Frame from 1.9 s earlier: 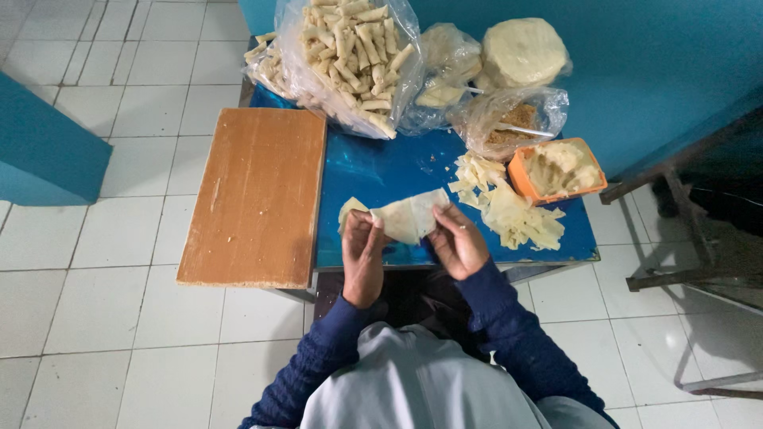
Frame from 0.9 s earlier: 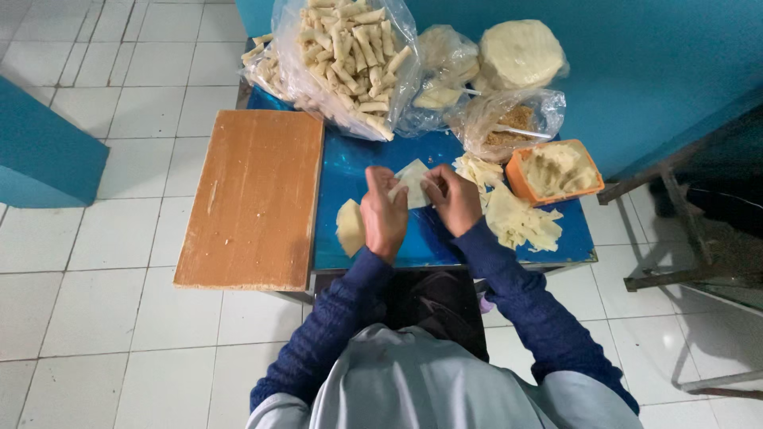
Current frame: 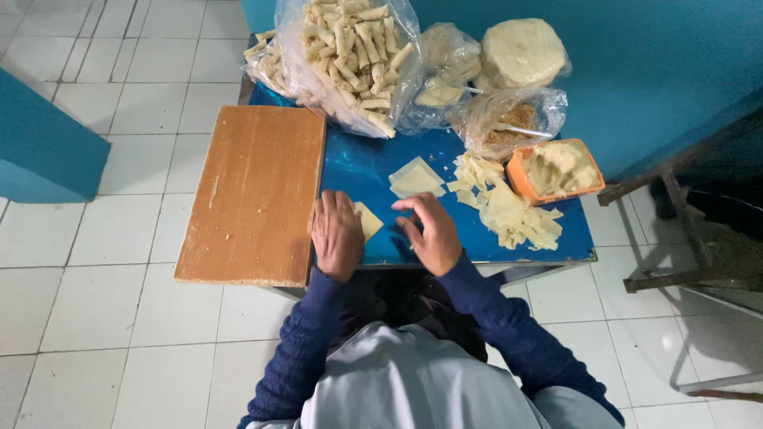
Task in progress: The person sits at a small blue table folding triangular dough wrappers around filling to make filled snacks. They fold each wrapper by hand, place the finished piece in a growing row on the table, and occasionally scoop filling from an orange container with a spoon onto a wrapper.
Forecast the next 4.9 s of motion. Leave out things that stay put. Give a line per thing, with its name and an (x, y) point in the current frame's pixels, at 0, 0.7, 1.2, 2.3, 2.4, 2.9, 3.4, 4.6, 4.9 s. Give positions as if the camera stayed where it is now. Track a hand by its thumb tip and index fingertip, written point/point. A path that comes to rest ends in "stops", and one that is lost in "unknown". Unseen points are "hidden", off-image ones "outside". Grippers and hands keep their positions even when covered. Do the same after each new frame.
stack of dough wrappers: (365, 222) (396, 223) (401, 230) (382, 220) (383, 220) (382, 221) (382, 218) (377, 221) (380, 215)
thin dough wrapper: hidden hidden hidden (449, 195) (456, 174) (419, 189) (420, 189) hidden hidden
left hand: (355, 212)/(346, 206) (393, 222)/(384, 215) (399, 230)/(391, 224) (367, 222)/(371, 218) (365, 223)/(369, 219) (367, 226)/(369, 224) (381, 230)/(378, 227) (366, 229)/(369, 224) (381, 230)/(378, 227)
right hand: (399, 221)/(398, 206) (404, 220)/(403, 223) (404, 225)/(404, 226) (466, 191)/(464, 188) (465, 180)/(465, 178) (413, 212)/(410, 204) (391, 226)/(394, 224) (408, 222)/(408, 210) (387, 229)/(392, 225)

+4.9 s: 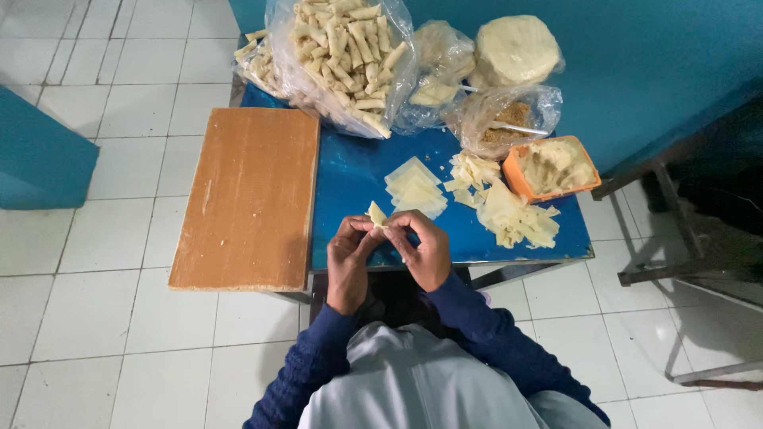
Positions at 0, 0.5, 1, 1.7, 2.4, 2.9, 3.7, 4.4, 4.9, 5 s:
stack of dough wrappers: (377, 216) (368, 222) (369, 226) (387, 225) (398, 230) (377, 231) (384, 226) (385, 237) (369, 234) (375, 236)
thin dough wrapper: hidden (444, 197) (418, 206) (420, 206) (420, 206) (420, 206) hidden hidden hidden hidden
thin dough wrapper: hidden hidden hidden hidden hidden (445, 216) (418, 222) (416, 221) hidden hidden
thin dough wrapper: hidden hidden hidden hidden hidden hidden hidden (445, 210) (419, 227) (419, 227)
left hand: (378, 231)/(374, 228) (350, 226)/(351, 221) (359, 232)/(355, 223) (378, 240)/(363, 221) (396, 237)/(391, 232) (359, 227)/(362, 228) (377, 230)/(383, 229) (379, 234)/(373, 221) (363, 234)/(358, 223) (370, 233)/(364, 224)
right hand: (384, 230)/(389, 225) (460, 195)/(460, 193) (418, 229)/(413, 218) (413, 222)/(405, 218) (413, 237)/(406, 233) (464, 212)/(463, 211) (409, 247)/(413, 225) (452, 204)/(451, 206) (426, 246)/(416, 228) (424, 250)/(418, 231)

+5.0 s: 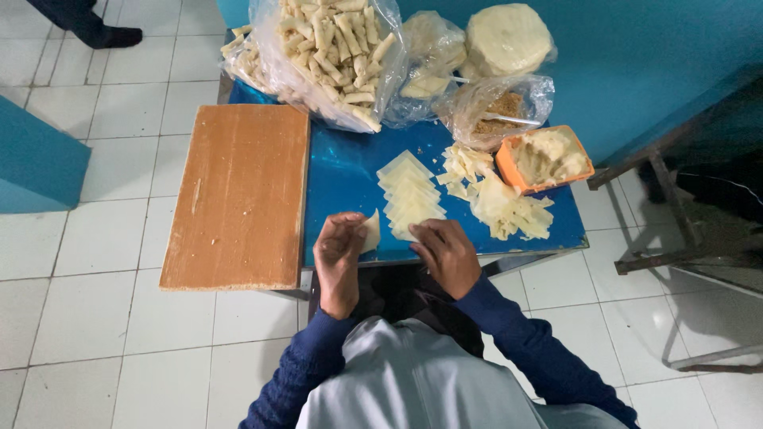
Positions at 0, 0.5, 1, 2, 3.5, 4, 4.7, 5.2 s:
stack of dough wrappers: (370, 231) (413, 234) (413, 234) hidden hidden hidden hidden hidden
left hand: (364, 229)/(358, 219) (403, 231)/(394, 211) (400, 233)/(395, 211) (416, 269)/(418, 243) stops
right hand: (419, 244)/(413, 225) (424, 228)/(435, 224) (422, 231)/(433, 218) (499, 194)/(499, 192) (519, 163)/(497, 145) (555, 170)/(537, 161) (533, 153)/(533, 157) (560, 169)/(536, 171)

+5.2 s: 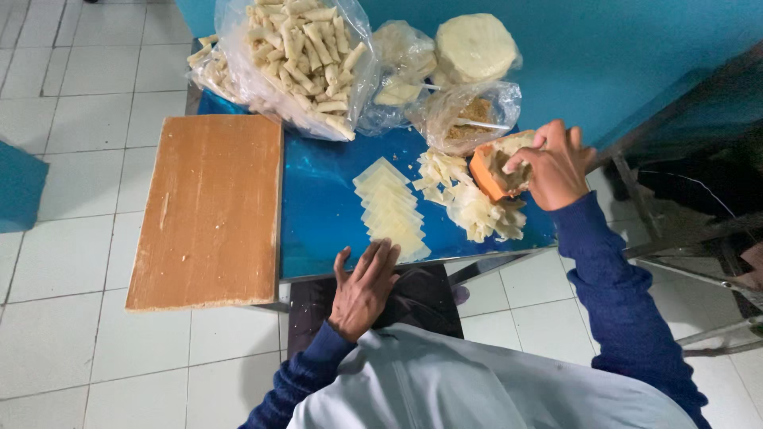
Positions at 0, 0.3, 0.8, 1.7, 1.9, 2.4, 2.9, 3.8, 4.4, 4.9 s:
left hand: (394, 276)/(396, 246) (396, 273)/(392, 239) (398, 270)/(390, 235) (400, 269)/(389, 237) (399, 268)/(388, 236) (398, 267)/(388, 236) (394, 258)/(379, 220) (397, 244)/(380, 226) stops
right hand: (531, 171)/(509, 173) (446, 230)/(405, 223) (446, 232)/(407, 218) (552, 184)/(519, 168) (547, 195)/(526, 182) (525, 193)/(525, 188) (428, 233)/(388, 210) (432, 204)/(388, 191) (432, 186)/(399, 167) (528, 209)/(524, 187)

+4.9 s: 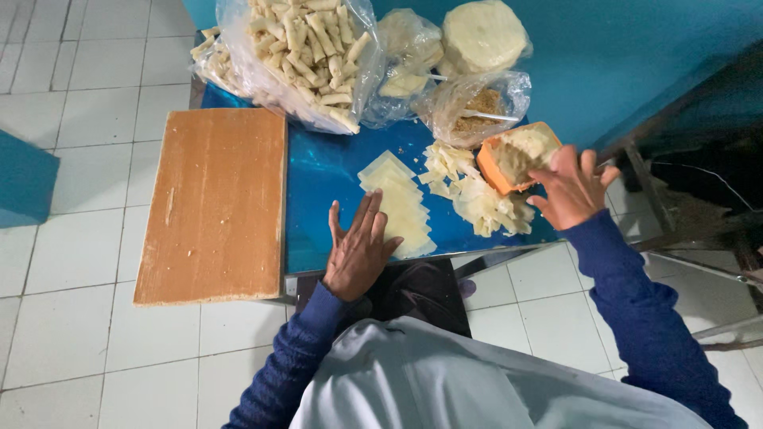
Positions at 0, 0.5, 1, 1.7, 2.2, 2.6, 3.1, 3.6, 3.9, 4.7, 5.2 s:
left hand: (398, 240)/(382, 220) (398, 237)/(382, 219) (391, 226)/(376, 190) (393, 226)/(377, 193) (395, 224)/(379, 195) (396, 222)/(378, 194) (393, 223)/(376, 195) (389, 235)/(378, 202) (387, 228)/(377, 199) (386, 250)/(370, 237) (384, 246)/(376, 243)
right hand: (537, 202)/(533, 180) (533, 187)/(526, 181) (430, 203)/(395, 185) (437, 195)/(394, 180) (431, 165)/(389, 153) (420, 166)/(382, 158) (431, 165)/(400, 150) (435, 198)/(400, 177) (451, 185)/(437, 182) (499, 103)/(496, 109) (491, 112)/(487, 114)

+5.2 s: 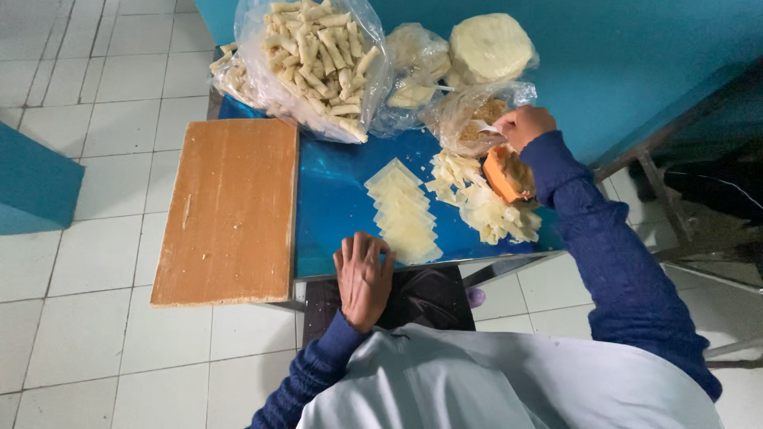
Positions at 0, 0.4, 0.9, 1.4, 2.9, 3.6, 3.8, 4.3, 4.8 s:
white plastic spoon: (490, 129) (492, 147) (430, 242) (429, 247) (501, 118) stops
left hand: (392, 253)/(384, 250) (394, 252)/(386, 248) (393, 251)/(389, 248) (395, 245)/(389, 240) (393, 245)/(389, 235) (399, 256)/(386, 234) stops
right hand: (499, 122)/(496, 123) (513, 152)/(507, 147) (450, 248)/(441, 242) (460, 263)/(440, 248) (439, 237)/(441, 234) (445, 248)/(439, 220) (447, 251)/(440, 221) (451, 253)/(446, 218) (454, 258)/(455, 225)

